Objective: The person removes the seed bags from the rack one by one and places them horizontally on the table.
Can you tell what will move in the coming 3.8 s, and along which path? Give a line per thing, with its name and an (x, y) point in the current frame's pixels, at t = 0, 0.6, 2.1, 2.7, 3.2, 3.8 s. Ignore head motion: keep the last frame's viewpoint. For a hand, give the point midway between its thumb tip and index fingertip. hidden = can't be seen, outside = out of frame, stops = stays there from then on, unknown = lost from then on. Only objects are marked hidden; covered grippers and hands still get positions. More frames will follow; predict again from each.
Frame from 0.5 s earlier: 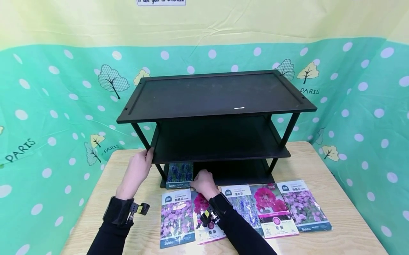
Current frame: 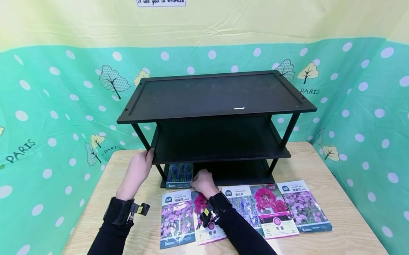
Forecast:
blue lavender seed packet: (180, 172) (180, 173) (184, 193) (162, 212) (148, 219) (149, 218)
right hand: (193, 186) (194, 187) (198, 214) (173, 233) (158, 240) unknown

